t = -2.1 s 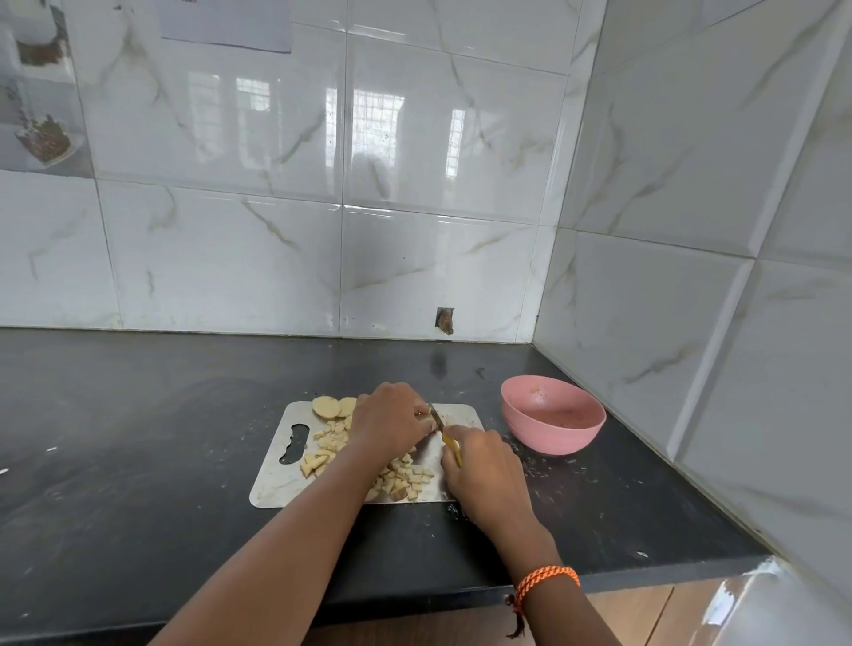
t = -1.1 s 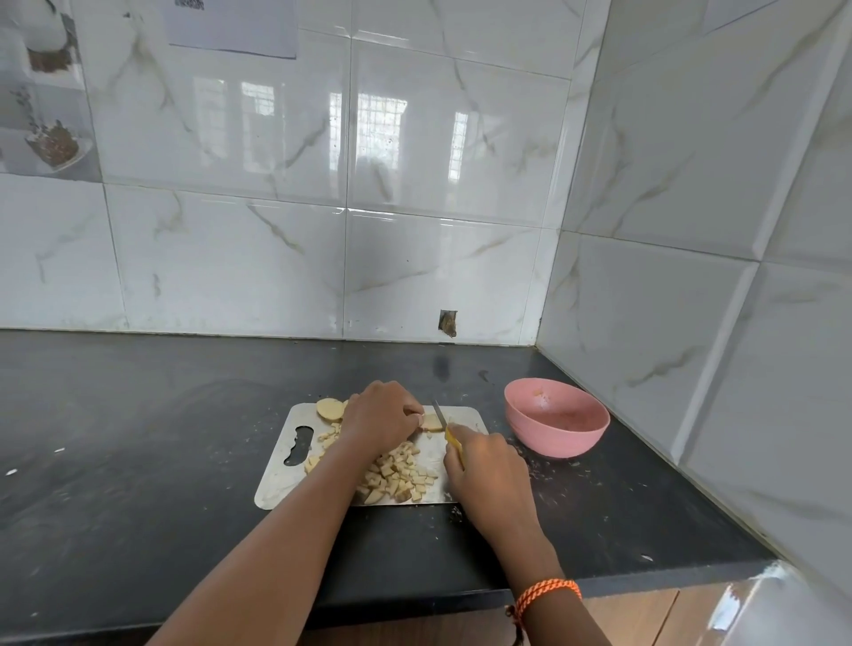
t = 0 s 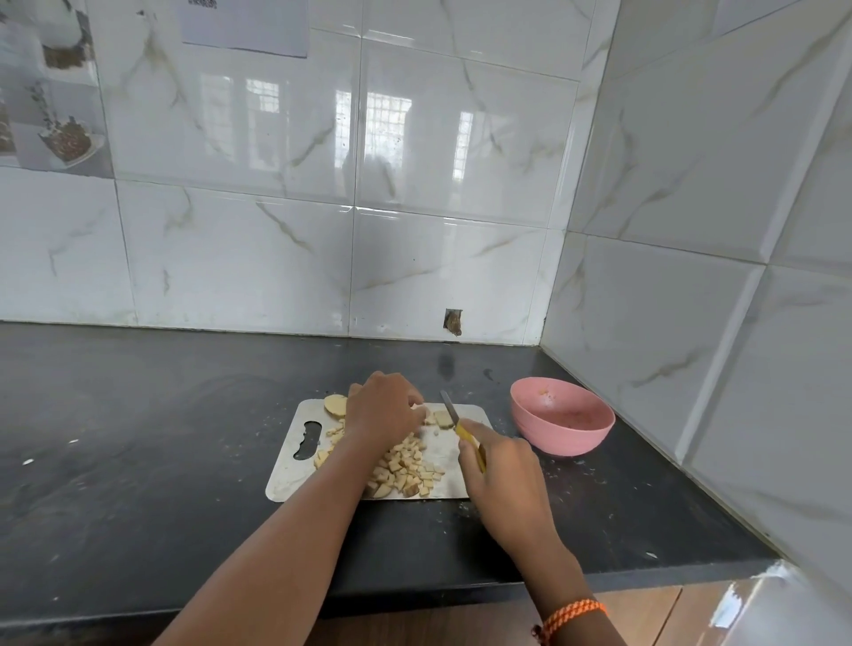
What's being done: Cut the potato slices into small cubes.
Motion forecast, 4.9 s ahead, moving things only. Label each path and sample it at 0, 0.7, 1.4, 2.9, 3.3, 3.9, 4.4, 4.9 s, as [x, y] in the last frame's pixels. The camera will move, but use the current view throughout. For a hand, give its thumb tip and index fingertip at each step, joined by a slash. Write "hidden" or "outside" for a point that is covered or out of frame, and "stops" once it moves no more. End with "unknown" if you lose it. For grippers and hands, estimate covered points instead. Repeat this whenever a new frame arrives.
small knife with yellow handle: [458, 425] [440, 435] [480, 431] [471, 412] [468, 420] [471, 418] [483, 414] [483, 416]
round potato slice: [335, 404] [335, 404] [335, 404] [336, 405] [336, 393] [382, 384] [435, 425] [442, 439]
left hand: [418, 408]/[413, 422] [421, 412]/[416, 416] [402, 408]/[417, 413] [336, 386]/[347, 386] [344, 400]/[346, 386] [380, 366]/[384, 361] [455, 418]/[457, 409] [460, 433]/[457, 427]
right hand: [466, 439]/[457, 426] [442, 441]/[438, 427] [484, 436]/[483, 433] [485, 423]/[486, 432] [482, 428]/[483, 433] [489, 424]/[488, 434] [504, 423]/[499, 432] [502, 422]/[498, 432]

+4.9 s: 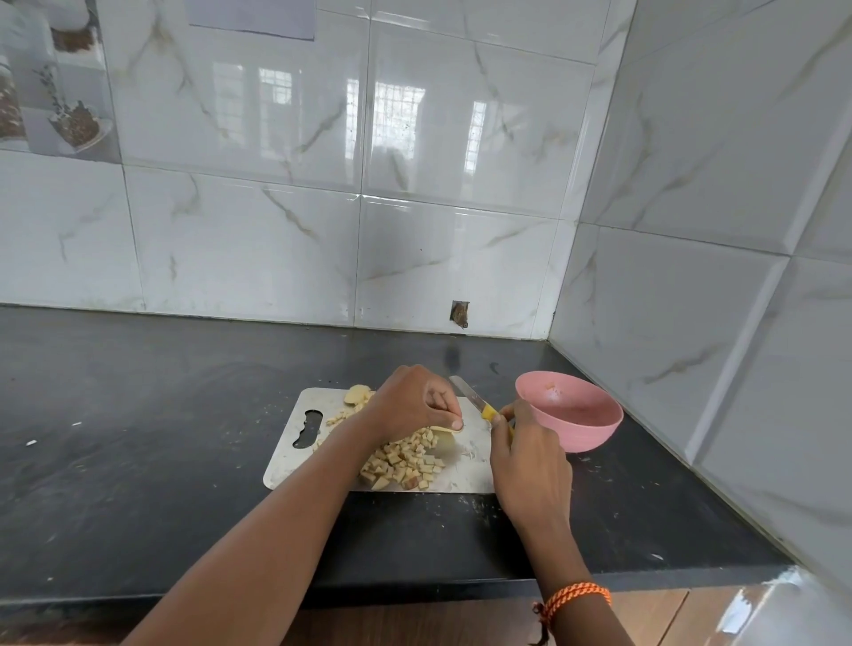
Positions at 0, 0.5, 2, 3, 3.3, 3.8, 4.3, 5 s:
small knife with yellow handle: [486, 409] [487, 409] [471, 422] [475, 456] [463, 427] [449, 414] [460, 439] [449, 415]
round potato slice: [443, 432] [448, 430] [446, 418] [441, 414] [438, 412] stops
left hand: [463, 425]/[460, 419] [465, 409]/[451, 416] [444, 420]/[424, 425] [440, 410]/[420, 412] [440, 414]/[419, 421] [438, 412]/[419, 419] [431, 409]/[414, 422] [431, 406]/[417, 416]
right hand: [506, 416]/[501, 426] [507, 418]/[502, 426] [476, 431]/[474, 421] [478, 461]/[474, 450] [469, 434]/[461, 418] [458, 428]/[453, 413] [465, 456]/[463, 434] [451, 421]/[450, 412]

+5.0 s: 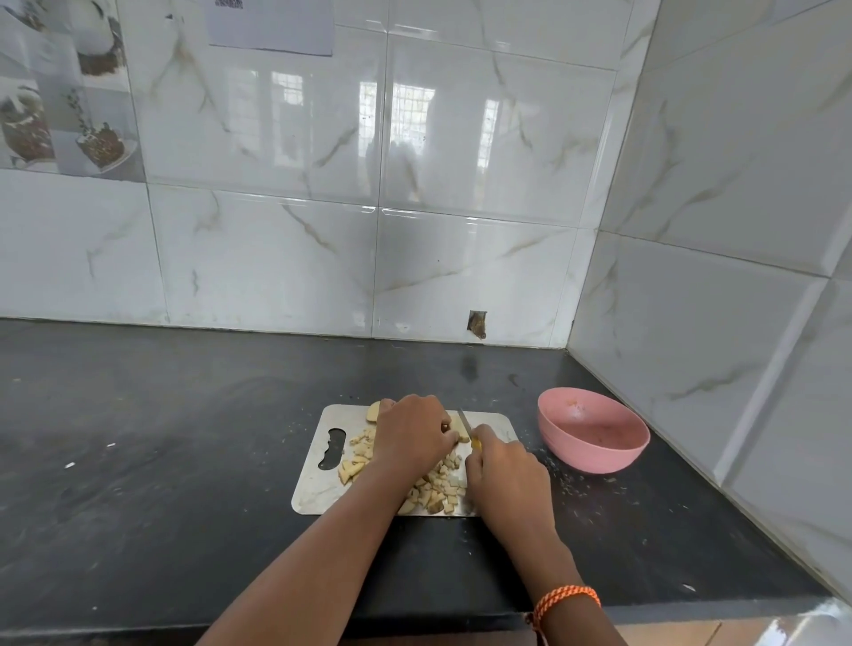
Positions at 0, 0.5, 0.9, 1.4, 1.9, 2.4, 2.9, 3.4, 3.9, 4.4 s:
small knife with yellow handle: [473, 437] [468, 436] [479, 457] [489, 469] [471, 438] [465, 435] [484, 468] [467, 433] [463, 432] [465, 451]
right hand: [475, 444]/[473, 433] [476, 445]/[470, 431] [485, 465]/[480, 452] [493, 482]/[489, 470] [475, 443]/[470, 438] [470, 447]/[466, 439] [487, 483]/[484, 478] [473, 446]/[469, 438] [473, 443]/[466, 438] [474, 476]/[471, 477]

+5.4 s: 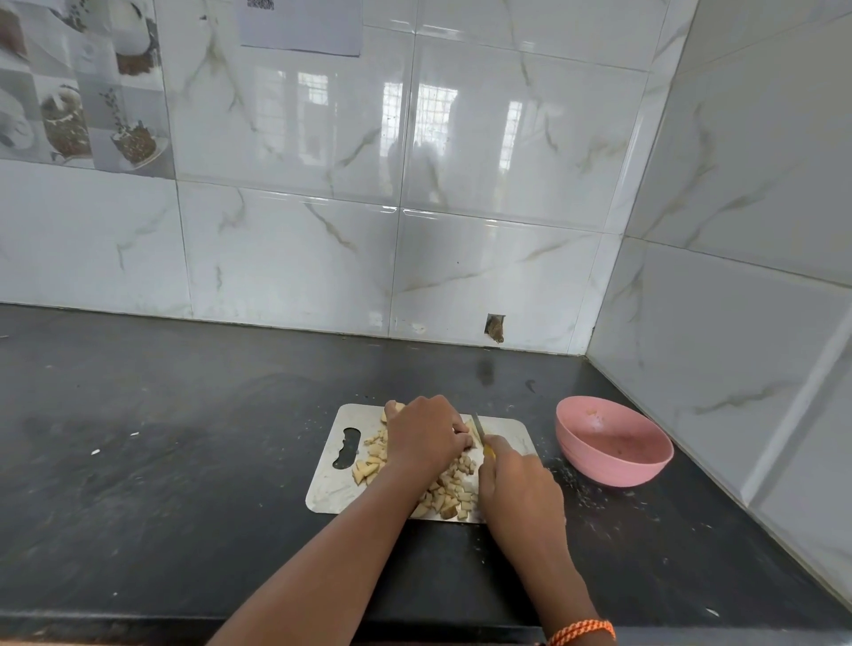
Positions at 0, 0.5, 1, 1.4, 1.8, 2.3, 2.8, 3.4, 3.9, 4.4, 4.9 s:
small knife with yellow handle: [485, 444] [476, 439] [480, 455] [492, 470] [479, 440] [477, 445] [478, 456] [505, 444] [519, 440] [523, 444] [518, 451]
round potato slice: [473, 430] [476, 430] [480, 433] [479, 434] [476, 431] [474, 430] [477, 433] [481, 434] [484, 432] [495, 439] [488, 437]
left hand: [469, 430]/[463, 436] [465, 430]/[461, 437] [461, 431]/[459, 442] [462, 432]/[461, 440] [460, 431]/[461, 439] [454, 430]/[458, 438] [453, 430]/[453, 444] [456, 426]/[460, 441] [450, 419]/[491, 423] [486, 430]/[484, 431] [451, 408]/[454, 421]
right hand: [490, 451]/[483, 434] [486, 453]/[478, 448] [489, 481]/[484, 477] [496, 490]/[493, 477] [488, 456]/[480, 449] [486, 455]/[478, 451] [485, 468]/[480, 464] [512, 454]/[503, 436] [525, 449]/[522, 432] [527, 450]/[525, 432] [521, 453]/[522, 449]

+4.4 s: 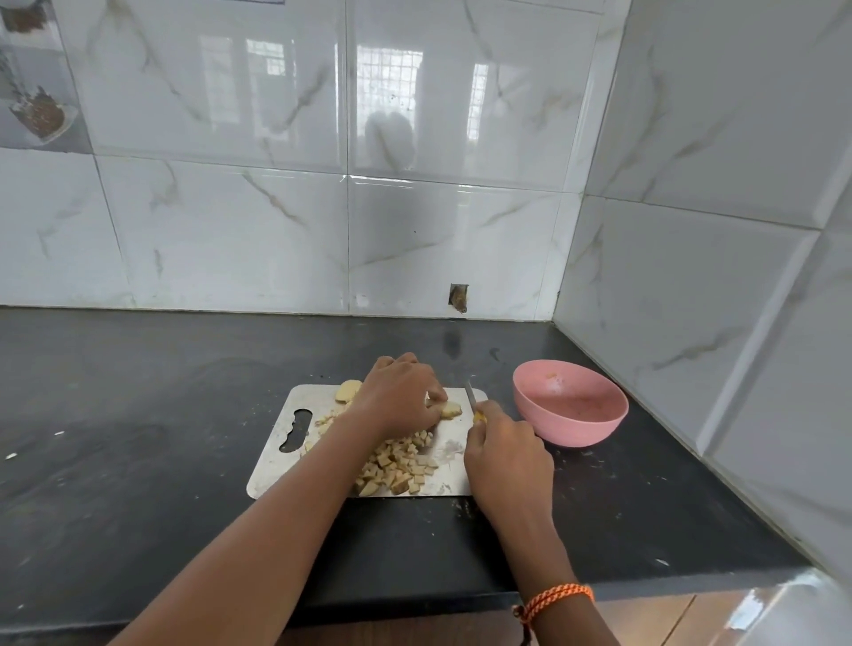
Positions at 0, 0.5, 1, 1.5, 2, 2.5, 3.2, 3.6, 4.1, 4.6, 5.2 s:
small knife with yellow handle: [477, 412] [473, 420] [471, 421] [469, 423] [472, 422] [469, 422] [468, 421] [466, 416] [464, 416] [455, 418] [464, 427]
left hand: [443, 401]/[443, 403] [407, 381]/[410, 394] [416, 400]/[412, 407] [422, 406]/[417, 410] [443, 399]/[438, 396] [441, 407]/[436, 407] [433, 405]/[435, 403] [447, 394]/[440, 386] [453, 399]/[441, 394] [447, 400]/[438, 407] [438, 397]/[430, 395]
right hand: [480, 417]/[479, 399] [474, 421]/[478, 417] [474, 424]/[478, 415] [471, 428]/[476, 423] [472, 427]/[475, 424] [470, 428]/[472, 429] [468, 427]/[471, 425] [470, 423]/[471, 414] [469, 420]/[468, 405] [461, 430]/[459, 420] [465, 441]/[464, 422]

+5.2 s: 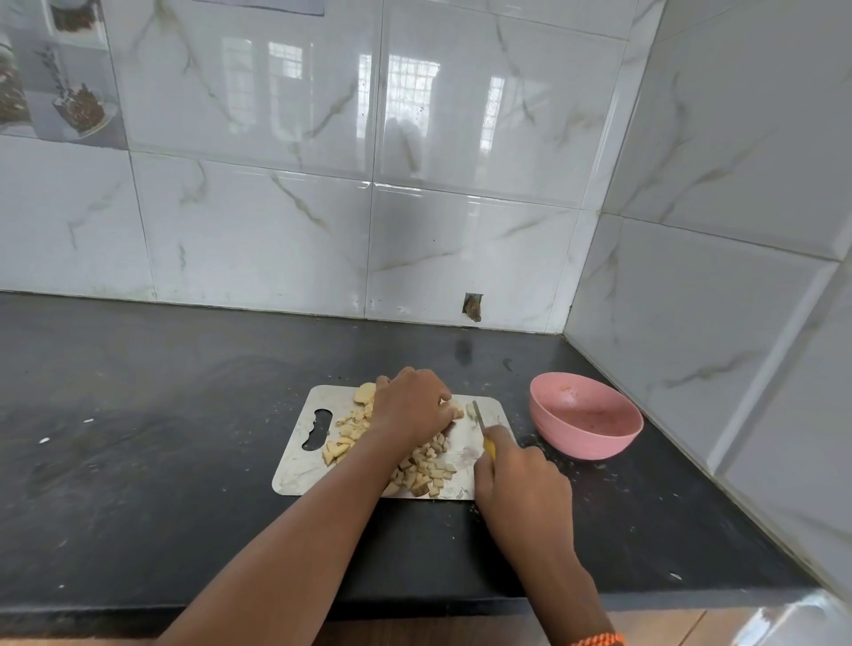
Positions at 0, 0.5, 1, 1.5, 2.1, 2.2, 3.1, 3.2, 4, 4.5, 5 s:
small knife with yellow handle: [485, 434] [470, 423] [463, 420] [475, 430] [458, 424] [455, 424] [462, 420] [458, 420] [466, 453] [472, 429] [487, 427]
round potato slice: [463, 410] [458, 411] [460, 414] [459, 411] [456, 411] [456, 411] [453, 414] [450, 413] [455, 413] [447, 416] [442, 422]
left hand: [455, 403]/[446, 402] [454, 410]/[444, 409] [451, 407]/[443, 411] [448, 408]/[442, 404] [437, 404]/[439, 403] [436, 405]/[438, 408] [430, 399]/[433, 406] [421, 398]/[427, 406] [434, 406]/[428, 411] [431, 393]/[453, 387] [415, 393]/[439, 411]
right hand: [485, 448]/[484, 429] [470, 431]/[468, 413] [474, 435]/[468, 424] [480, 441]/[471, 418] [466, 427]/[460, 414] [463, 431]/[458, 423] [468, 429]/[462, 406] [466, 429]/[460, 408] [474, 459]/[468, 443] [481, 437]/[474, 416] [492, 432]/[487, 412]

